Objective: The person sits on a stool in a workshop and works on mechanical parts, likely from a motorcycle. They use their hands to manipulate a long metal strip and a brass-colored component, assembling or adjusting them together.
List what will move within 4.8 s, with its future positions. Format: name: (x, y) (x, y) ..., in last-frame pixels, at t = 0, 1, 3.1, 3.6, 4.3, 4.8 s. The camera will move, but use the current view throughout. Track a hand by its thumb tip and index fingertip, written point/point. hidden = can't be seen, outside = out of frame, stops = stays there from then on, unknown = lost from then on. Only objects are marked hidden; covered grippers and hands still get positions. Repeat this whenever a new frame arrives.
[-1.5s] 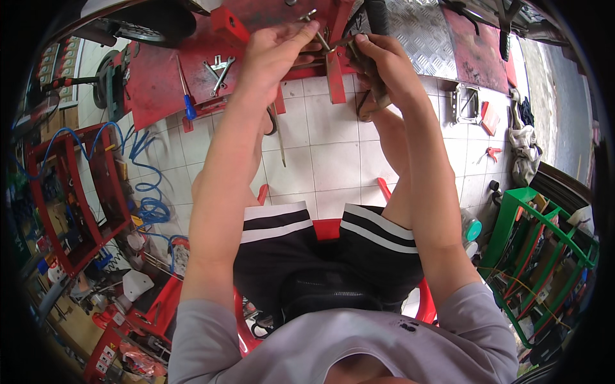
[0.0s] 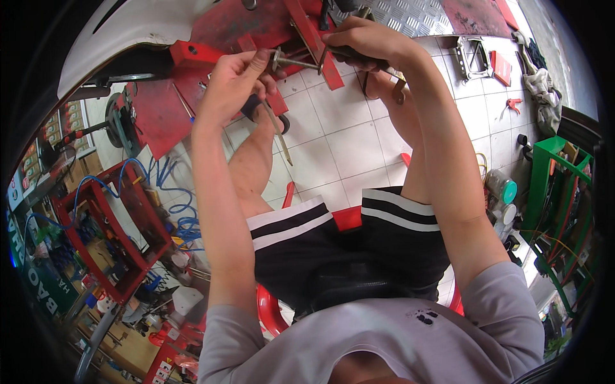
brass-colored metal bracket: (363, 60) (356, 62) hidden (335, 50) (334, 42) (332, 45)
left hand: (275, 70)/(280, 55) (285, 73)/(285, 58) (285, 60)/(281, 56) (290, 67)/(287, 42) (289, 44)/(290, 50) (296, 49)/(295, 49)
right hand: (323, 39)/(337, 57) (318, 42)/(326, 52) (308, 29)/(328, 39) (322, 38)/(329, 48) (325, 32)/(328, 40) (325, 30)/(328, 43)

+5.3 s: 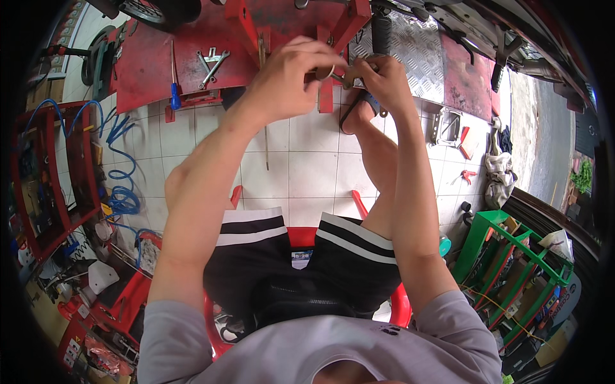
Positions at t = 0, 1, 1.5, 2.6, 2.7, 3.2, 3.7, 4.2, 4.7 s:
brass-colored metal bracket: (359, 76) (360, 88) (362, 87) (361, 85) (363, 85) (362, 84) (356, 76) stops
brass bolt with disc head: (332, 75) (340, 51) (345, 48) (342, 48) (343, 48) (337, 50) (323, 66) (333, 75) (321, 68)
left hand: (329, 82)/(336, 65) (344, 63)/(338, 47) (346, 59)/(344, 46) (347, 61)/(348, 48) (344, 61)/(345, 48) (339, 59)/(344, 48) (337, 73)/(320, 73) (341, 69)/(349, 53) (329, 79)/(326, 64)

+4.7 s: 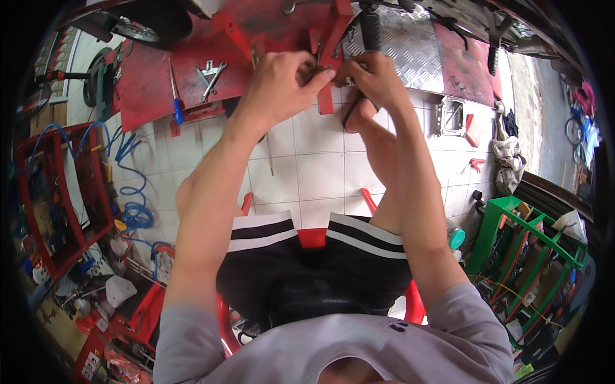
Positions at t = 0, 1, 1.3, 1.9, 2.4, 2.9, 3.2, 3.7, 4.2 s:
brass-colored metal bracket: (348, 74) (347, 82) (352, 74) (345, 78) (348, 80) (355, 74) (358, 69) (358, 65) (360, 64)
brass bolt with disc head: (313, 70) (316, 60) (332, 54) (332, 51) (343, 52) (356, 39) (358, 38) (360, 44) (367, 42)
left hand: (323, 80)/(318, 66) (323, 69)/(318, 45) (336, 68)/(333, 40) (337, 63)/(337, 51) (339, 70)/(334, 54) (343, 64)/(345, 60) (338, 60)/(342, 53) (328, 54)/(344, 60) (337, 54)/(344, 48)
right hand: (344, 66)/(339, 70) (350, 39)/(335, 63) (356, 41)/(337, 55) (353, 50)/(335, 53) (371, 34)/(341, 56) (381, 35)/(346, 44) (375, 40)/(350, 39) (368, 43)/(350, 33) (371, 43)/(350, 30)

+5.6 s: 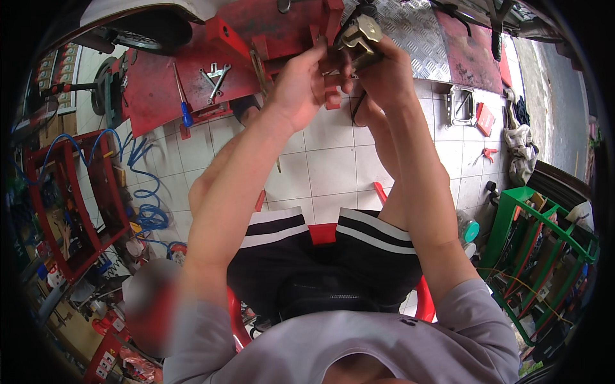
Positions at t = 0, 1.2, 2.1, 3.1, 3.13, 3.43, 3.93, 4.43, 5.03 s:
brass-colored metal bracket: (363, 57) (349, 45) (358, 43) stops
brass bolt with disc head: (364, 32) (362, 39) (372, 47) (374, 46) (373, 46) (374, 47) (375, 48) (370, 55) (370, 50)
left hand: (333, 49)/(347, 53) (332, 42)/(343, 47) (326, 35)/(343, 56) (328, 46)/(342, 50) (330, 47)/(343, 49) (333, 56)/(343, 60) (338, 53)/(346, 71) (329, 47)/(339, 61) (335, 47)/(346, 59)
right hand: (372, 33)/(350, 24) (364, 36)/(352, 32) (372, 26)/(359, 36) (376, 35)/(357, 27) (376, 35)/(357, 27) (380, 36)/(360, 26) (378, 36)/(358, 27) (371, 33)/(355, 35) (375, 35)/(357, 30)

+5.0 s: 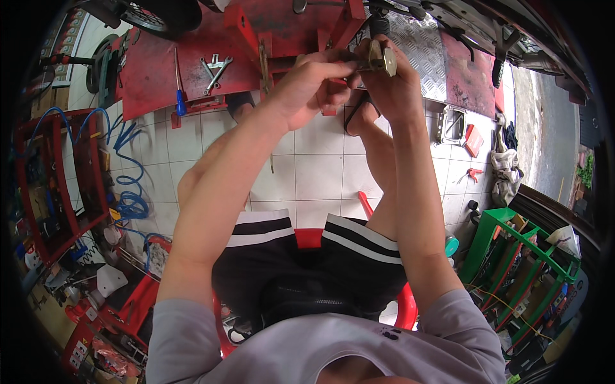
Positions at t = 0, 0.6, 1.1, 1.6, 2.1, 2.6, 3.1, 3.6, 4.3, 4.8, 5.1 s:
brass-colored metal bracket: (374, 54) (376, 54) (377, 53) (375, 54) (379, 53) (376, 54) (376, 55) (373, 55) (372, 70) (358, 79) (358, 82)
brass bolt with disc head: (383, 63) (385, 64) (386, 63) (383, 65) (385, 62) (380, 63) (379, 66) (373, 65) (367, 50) (352, 49) (348, 51)
left hand: (350, 55)/(358, 69) (348, 47)/(360, 66) (350, 53)/(356, 70) (349, 54)/(357, 68) (349, 44)/(357, 67) (346, 46)/(354, 68) (348, 51)/(355, 73) (343, 62)/(344, 77) (342, 52)/(338, 75) (347, 67)/(337, 58) (345, 71)/(337, 63)
right hand: (389, 49)/(372, 41) (391, 45)/(377, 44) (392, 44)/(379, 45) (390, 45)/(377, 45) (395, 43)/(379, 43) (395, 44)/(378, 46) (394, 43)/(379, 49) (390, 44)/(373, 44) (390, 43)/(366, 41) (372, 46)/(350, 43) (370, 44)/(348, 45)

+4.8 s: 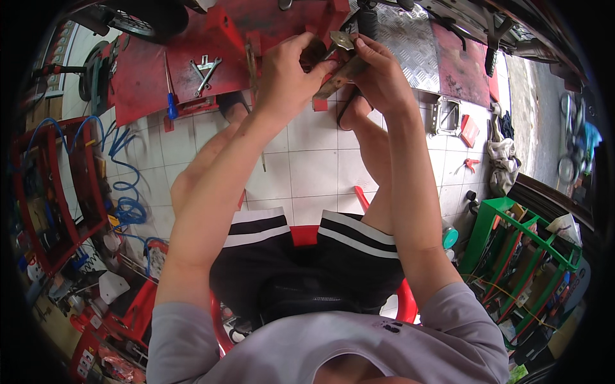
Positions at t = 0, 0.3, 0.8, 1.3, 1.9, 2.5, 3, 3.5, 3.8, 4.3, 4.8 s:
brass-colored metal bracket: (346, 73) (346, 76) (342, 84) (380, 68) (430, 72) (430, 76) (447, 69) (414, 58) (399, 56) (396, 61) (396, 63)
brass bolt with disc head: (338, 43) (334, 45) (323, 45) (363, 22) hidden hidden hidden (429, 35) (424, 33) (423, 34) (418, 34)
brass bolt with disc head: hidden hidden hidden hidden (352, 55) (352, 55) (355, 75) (360, 114) (360, 81) (381, 88) (366, 78)
left hand: (334, 61)/(323, 53) (332, 65)/(324, 58) (324, 61)/(320, 56) (336, 93)/(326, 82) (325, 130)/(321, 118) (350, 48)/(346, 44) (345, 59)/(337, 66) (360, 132)/(368, 117) (365, 103)/(370, 73) (377, 103)/(383, 87) (365, 85)/(372, 94)
right hand: (359, 39)/(336, 37) (356, 36)/(334, 40) (341, 45)/(331, 55) (372, 46)/(362, 50) (443, 72)/(445, 68) (442, 81)/(445, 75) (449, 71)/(442, 55) (428, 49)/(415, 53) (422, 43)/(411, 57) (423, 49)/(409, 57) (420, 46)/(410, 51)

